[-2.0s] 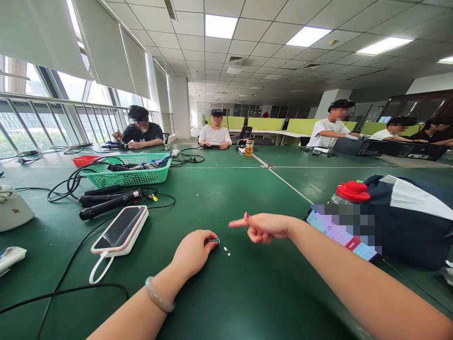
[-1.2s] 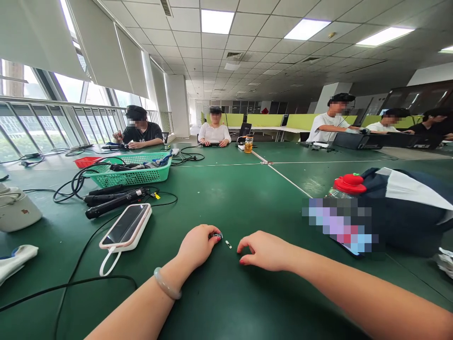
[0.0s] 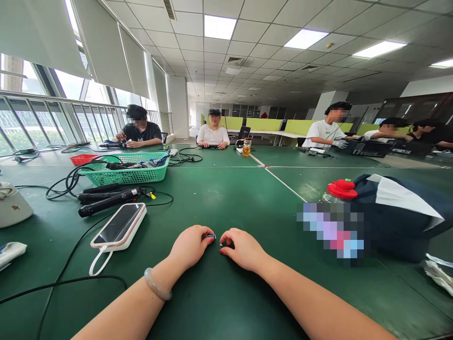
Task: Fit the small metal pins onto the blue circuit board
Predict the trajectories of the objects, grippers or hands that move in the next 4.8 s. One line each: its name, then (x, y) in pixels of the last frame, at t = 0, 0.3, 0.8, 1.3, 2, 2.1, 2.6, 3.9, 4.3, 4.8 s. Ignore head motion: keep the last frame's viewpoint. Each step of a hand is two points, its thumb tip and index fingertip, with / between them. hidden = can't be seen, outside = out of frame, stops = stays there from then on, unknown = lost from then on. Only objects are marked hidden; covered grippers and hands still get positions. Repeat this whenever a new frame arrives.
right hand: (222, 251)/(222, 246) (222, 250)/(223, 248) (223, 250)/(223, 247) (224, 250)/(223, 247) (224, 250)/(223, 247) (224, 249)/(223, 247) (226, 247)/(223, 247) (225, 246)/(218, 249) (237, 216)/(238, 224) (236, 226)/(238, 233)

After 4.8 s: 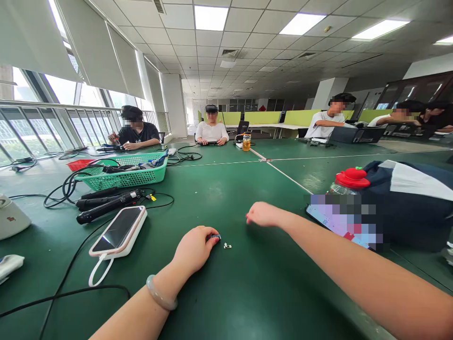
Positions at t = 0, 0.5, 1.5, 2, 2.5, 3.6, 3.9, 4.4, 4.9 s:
small metal pin: (230, 246) (230, 246) (230, 246) (230, 246) hidden hidden hidden (231, 233) hidden
right hand: (241, 225)/(243, 233) (254, 214)/(248, 219) (247, 224)/(245, 231) (243, 231)/(247, 240) (228, 247)/(232, 247) (230, 244)/(232, 249) (230, 242)/(232, 246) (234, 232)/(234, 238) (236, 230)/(229, 233)

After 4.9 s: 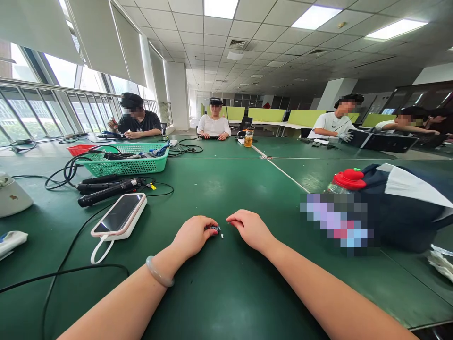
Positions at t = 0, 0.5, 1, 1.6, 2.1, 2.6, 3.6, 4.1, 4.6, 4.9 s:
right hand: (233, 220)/(226, 222) (227, 234)/(225, 235) (223, 233)/(224, 236) (224, 231)/(225, 234) (222, 226)/(222, 229) (219, 228)/(221, 231) (220, 226)/(220, 229) (231, 234)/(231, 232) (231, 232)/(232, 234) (238, 231)/(235, 233)

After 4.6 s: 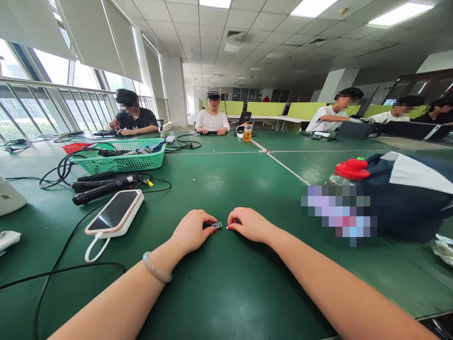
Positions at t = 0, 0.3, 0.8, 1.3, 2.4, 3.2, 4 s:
small blue circuit board: (217, 225) (217, 225) (217, 225) (218, 227) (217, 226) (183, 206) (168, 209)
left hand: (215, 228)/(218, 225) (217, 229)/(219, 225) (217, 229)/(218, 224) (218, 230)/(220, 226) (216, 228)/(221, 225) (183, 209)/(189, 203) (164, 202)/(168, 200)
right hand: (230, 227)/(230, 229) (236, 226)/(233, 228) (236, 225)/(235, 230) (228, 221)/(225, 227) (221, 229)/(222, 228) (217, 224)/(225, 226) (225, 219)/(225, 225)

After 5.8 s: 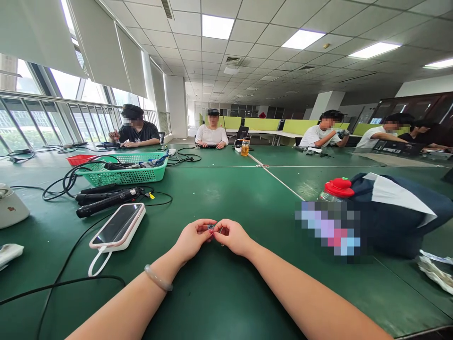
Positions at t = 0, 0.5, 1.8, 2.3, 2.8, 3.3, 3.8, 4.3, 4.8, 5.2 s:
small blue circuit board: (211, 229) (211, 228) (205, 229) (203, 230) (201, 227) (200, 225) (198, 223) (196, 226) (207, 231) (208, 231)
left hand: (216, 230)/(217, 225) (214, 232)/(215, 224) (206, 232)/(212, 225) (204, 233)/(209, 232) (204, 230)/(208, 228) (202, 228)/(206, 226) (200, 226)/(204, 228) (200, 227)/(205, 228) (207, 235)/(213, 232) (210, 235)/(211, 229)
right hand: (214, 236)/(215, 235) (215, 232)/(214, 232) (216, 240)/(216, 235) (217, 244)/(213, 243) (218, 238)/(210, 241) (219, 243)/(218, 244) (219, 248)/(218, 248) (221, 244)/(222, 246) (221, 240)/(221, 244) (217, 229)/(214, 233)

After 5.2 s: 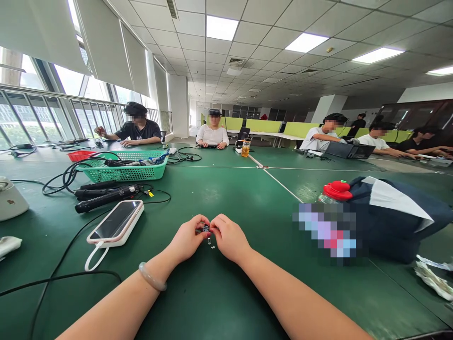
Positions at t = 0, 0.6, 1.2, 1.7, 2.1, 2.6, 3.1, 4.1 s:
right hand: (215, 227)/(212, 231) (212, 228)/(211, 231) (215, 236)/(211, 237) (214, 247)/(214, 245) (211, 243)/(213, 245) (212, 244)/(213, 246) (212, 244)/(213, 247) (208, 248)/(211, 247)

